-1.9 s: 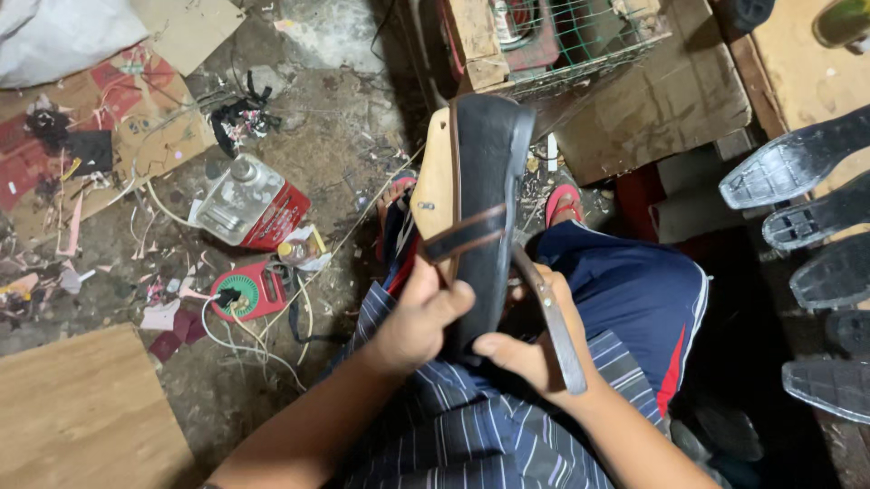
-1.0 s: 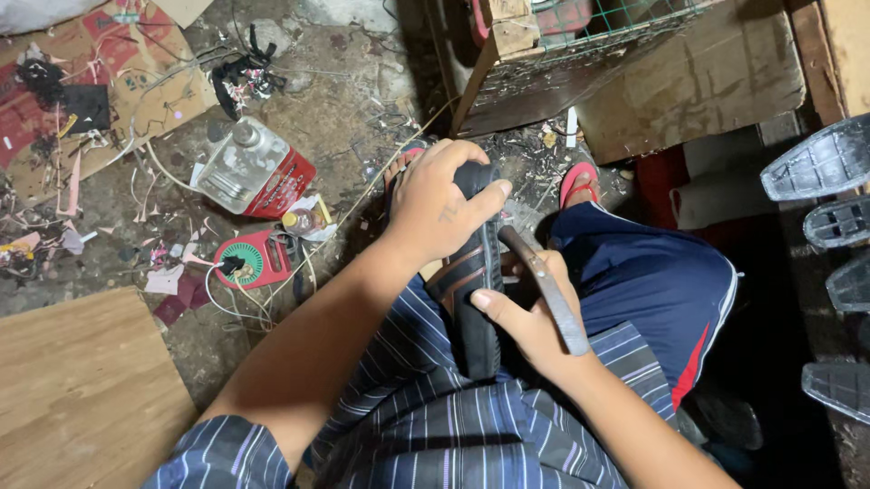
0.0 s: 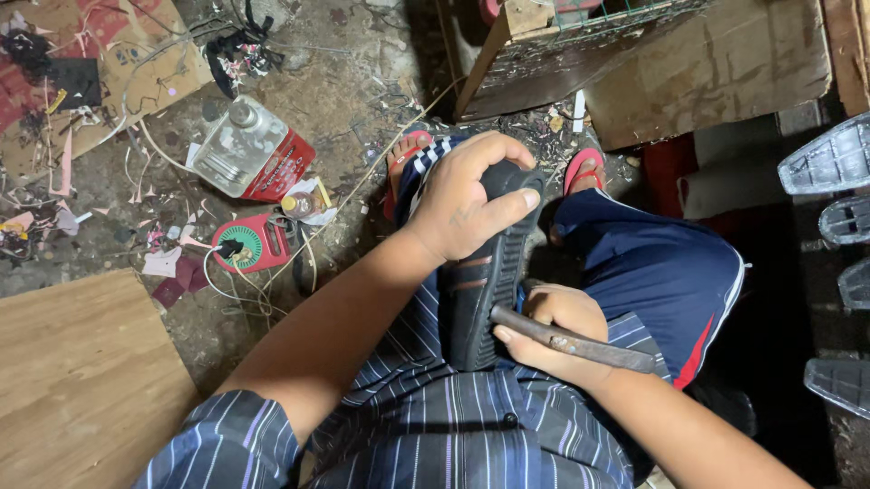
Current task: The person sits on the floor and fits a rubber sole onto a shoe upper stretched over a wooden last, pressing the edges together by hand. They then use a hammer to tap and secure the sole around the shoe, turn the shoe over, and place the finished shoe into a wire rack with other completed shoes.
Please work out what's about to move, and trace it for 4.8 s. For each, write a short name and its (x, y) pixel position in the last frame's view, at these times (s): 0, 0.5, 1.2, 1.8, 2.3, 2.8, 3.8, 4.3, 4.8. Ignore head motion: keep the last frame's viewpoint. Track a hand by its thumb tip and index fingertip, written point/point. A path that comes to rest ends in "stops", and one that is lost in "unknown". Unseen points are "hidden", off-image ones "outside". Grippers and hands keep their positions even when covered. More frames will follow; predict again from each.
black shoe with brown strap on wooden last: (483, 266) (486, 249) (479, 259) (494, 263) (491, 269) (474, 188) (525, 225) (609, 261) (633, 257)
cobbler's hammer with wooden handle: (564, 341) (570, 317) (556, 365) (590, 254) (585, 343) (565, 209) (640, 191) (741, 316) (827, 340)
left hand: (530, 200)/(524, 165) (538, 179)/(529, 152) (536, 184)/(516, 154) (558, 188)/(531, 160) (535, 190)/(509, 168) (511, 106)/(489, 89) (562, 135)/(537, 113) (562, 228)/(552, 192) (568, 222)/(554, 193)
right hand: (501, 335)/(546, 333) (499, 316)/(550, 310) (493, 337)/(536, 343) (526, 288)/(551, 282) (518, 341)/(565, 345) (501, 205)/(537, 218) (579, 218)/(596, 208) (722, 383)/(726, 322) (755, 383)/(768, 330)

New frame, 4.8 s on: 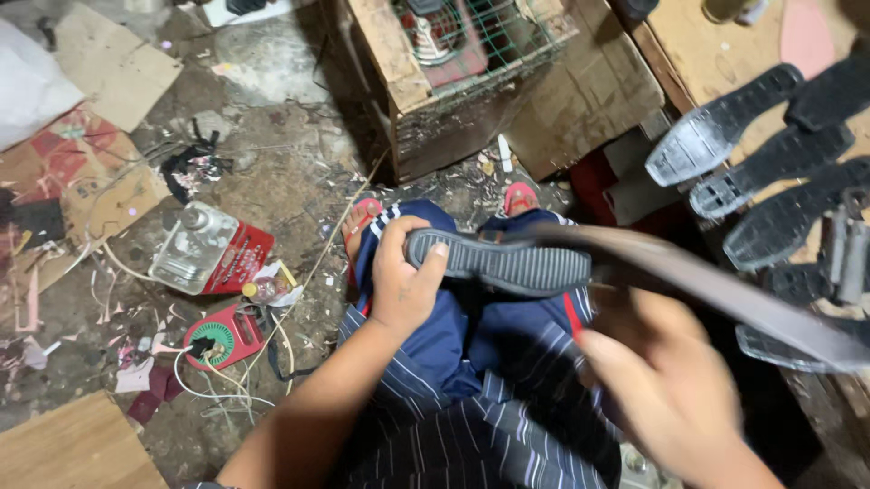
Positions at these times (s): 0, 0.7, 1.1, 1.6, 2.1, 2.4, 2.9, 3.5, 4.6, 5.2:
black shoe with brown strap on wooden last: (498, 264) (499, 251) (498, 253) (495, 262) (512, 262) (508, 270) (498, 277) (484, 294) (474, 274) (465, 279)
cobbler's hammer with wooden handle: (632, 292) (556, 293) (576, 289) (577, 298) (620, 324) (632, 339) (768, 382) (583, 309) (659, 359) (503, 304)
left hand: (439, 247)/(423, 227) (448, 232)/(435, 213) (441, 234)/(430, 218) (515, 285)/(526, 222) (510, 263)/(531, 228) (507, 273)/(529, 237) (499, 278)/(521, 244) (497, 327)/(505, 256) (418, 262)/(393, 235) (411, 272)/(410, 235)
right hand: (592, 341)/(599, 296) (544, 328)/(566, 304) (573, 339)/(587, 323) (565, 336)/(581, 321) (614, 371)/(624, 359) (618, 364)/(638, 346) (659, 368)/(660, 365) (563, 357)/(580, 352) (539, 384)/(556, 334) (491, 353)/(507, 339)

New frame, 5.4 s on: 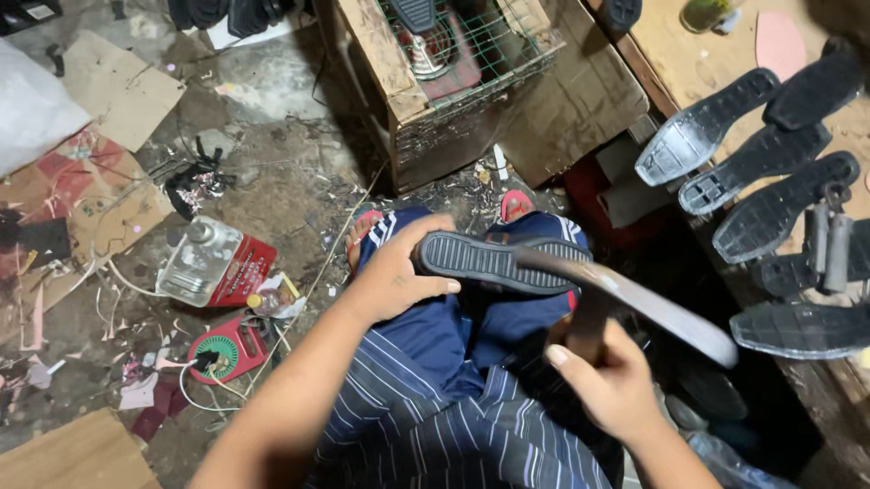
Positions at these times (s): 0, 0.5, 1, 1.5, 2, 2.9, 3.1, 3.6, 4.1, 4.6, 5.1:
black shoe with brown strap on wooden last: (503, 264) (449, 325) (427, 300) (439, 320) (433, 306) (433, 333) (435, 334) (433, 317) (436, 311) (429, 308) (422, 305)
cobbler's hammer with wooden handle: (594, 310) (554, 299) (477, 222) (531, 288) (497, 277) (556, 396) (545, 395) (540, 372) (540, 343) (515, 341) (503, 358)
left hand: (458, 289)/(451, 228) (453, 258)/(451, 257) (435, 225)/(431, 232) (440, 241)/(442, 249) (442, 228)/(437, 237) (434, 268)/(431, 270) (438, 267)/(435, 270) (438, 253)/(435, 259) (438, 250)/(438, 253) (437, 244)/(438, 249) (433, 244)/(433, 249)
right hand: (560, 354)/(563, 337) (542, 308)/(528, 299) (451, 236)/(466, 242) (506, 291)/(507, 302) (466, 291)/(486, 284) (527, 405)/(535, 379) (513, 393)/(518, 373) (512, 372)/(512, 357) (511, 348)/(514, 347) (487, 344)/(497, 341) (485, 352)/(489, 341)

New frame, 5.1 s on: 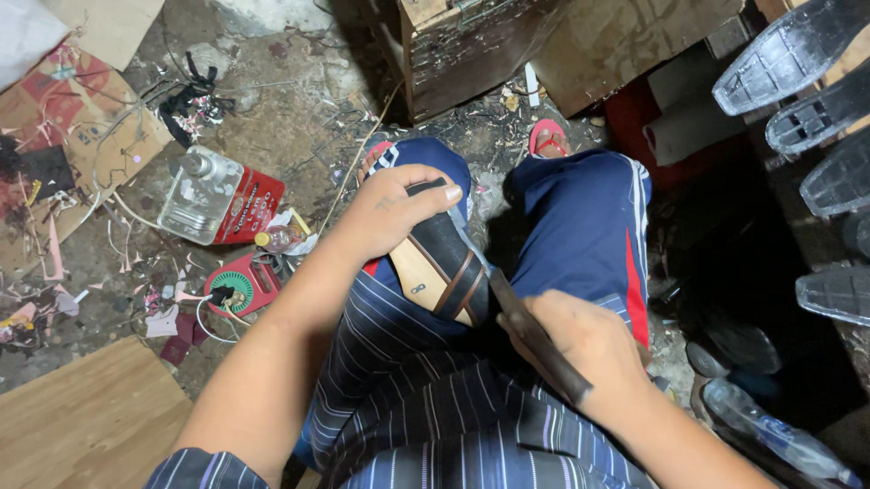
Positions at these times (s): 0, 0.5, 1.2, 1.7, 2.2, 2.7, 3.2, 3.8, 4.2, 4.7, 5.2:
black shoe with brown strap on wooden last: (440, 269) (431, 261) (422, 258) (424, 253) (429, 248) (443, 257) (441, 232) (406, 247) (402, 237) (423, 267) (475, 257)
cobbler's hammer with wooden handle: (536, 338) (523, 308) (501, 280) (489, 256) (479, 224) (552, 176) (589, 284) (532, 247) (511, 258) (565, 275) (656, 333)
left hand: (455, 195)/(455, 200) (441, 187)/(445, 193) (415, 163)/(432, 171) (421, 159)/(431, 177) (424, 147)/(440, 168) (455, 194)/(442, 167) (451, 163)/(445, 128) (451, 167)/(444, 163) (447, 159)/(439, 150) (452, 142)/(457, 155) (493, 333)/(510, 186)
right hand: (513, 329)/(519, 317) (495, 308)/(498, 295) (467, 274)/(470, 261) (456, 248)/(463, 240) (442, 223)/(453, 211) (528, 194)/(535, 215) (522, 281)/(565, 280) (476, 253)/(515, 255) (458, 243)/(500, 238) (503, 277)/(539, 286) (587, 319)/(606, 333)

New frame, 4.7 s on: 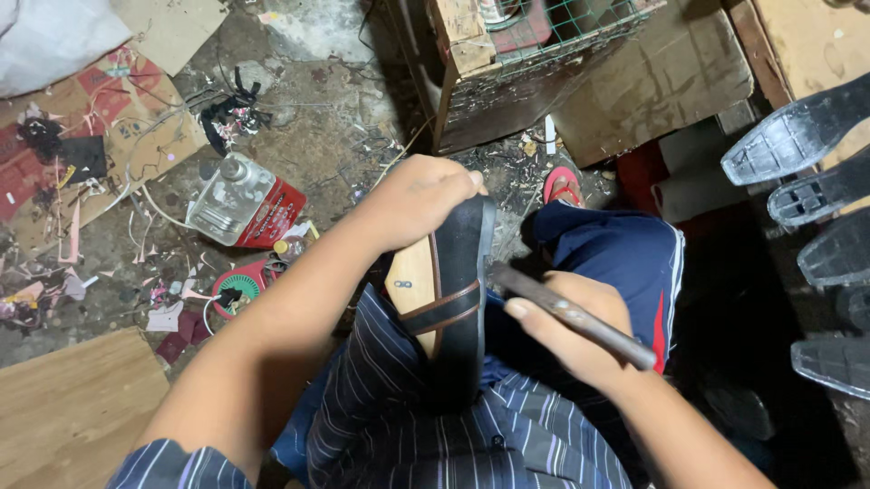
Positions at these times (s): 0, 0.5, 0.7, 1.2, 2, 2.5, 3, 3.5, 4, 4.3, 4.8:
black shoe with brown strap on wooden last: (443, 292) (508, 285) (520, 315) (516, 329) (566, 300) (557, 271) (493, 236) (491, 252) (505, 323) (514, 369) (492, 398)
cobbler's hammer with wooden handle: (571, 315) (649, 376) (700, 433) (692, 453) (705, 428) (665, 305) (585, 284) (591, 262) (718, 411) outside outside
left hand: (483, 186)/(484, 197) (516, 351)/(543, 232) (526, 380)/(568, 272) (511, 380)/(566, 302) (566, 349)/(613, 281) (581, 331)/(602, 243) (528, 284)/(524, 190) (524, 305)/(523, 210) (512, 385)/(538, 280) (522, 426)/(563, 344) (456, 386)/(510, 378)
right hand: (515, 310)/(546, 322) (589, 357)/(604, 372) (616, 405)/(643, 413) (593, 392)/(659, 411) (618, 365)/(680, 388) (602, 291)/(604, 248) (542, 267)/(551, 228) (551, 238)/(556, 226) (638, 398)/(652, 387) (587, 450)/(661, 460) outside

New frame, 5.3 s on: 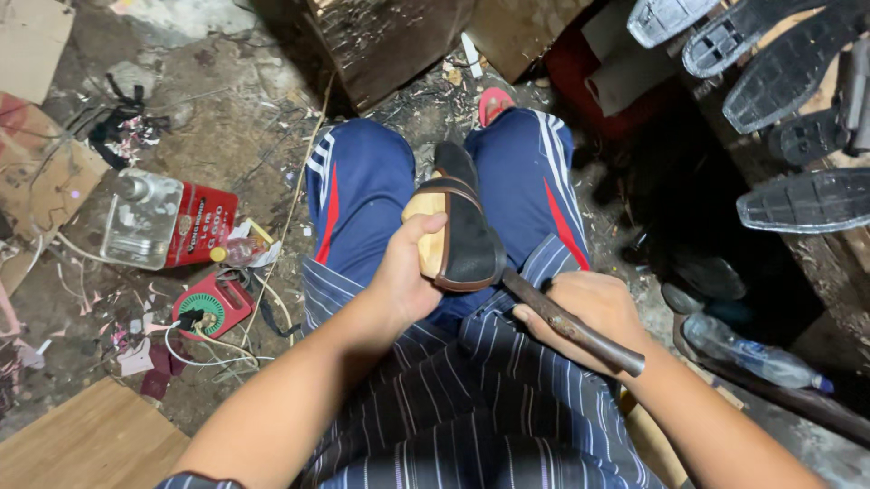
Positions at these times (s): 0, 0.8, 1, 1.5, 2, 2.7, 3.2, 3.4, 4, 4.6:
black shoe with brown strap on wooden last: (455, 224) (449, 195) (450, 188) (460, 170) (424, 233) (404, 216) (403, 200) (403, 198) (363, 195) (311, 206)
cobbler's hammer with wooden handle: (571, 327) (566, 275) (560, 270) (585, 250) (552, 288) (523, 245) (515, 194) (516, 194) (468, 262) (430, 216)
left hand: (439, 215)/(465, 207) (439, 203)/(461, 193) (444, 199)/(460, 185) (446, 207)/(456, 171) (378, 162)/(367, 132) (382, 133)/(368, 144) (368, 126)/(367, 127) (375, 124)/(370, 128) (370, 98)/(344, 94) (306, 107)/(291, 110)
right hand: (520, 318)/(557, 320) (516, 279)/(537, 278) (515, 275)/(543, 273) (530, 254)/(557, 253) (521, 306)/(541, 277) (473, 249)/(499, 252) (469, 215)/(498, 224) (473, 215)/(500, 227) (428, 257)/(463, 252) (380, 235)/(412, 238)

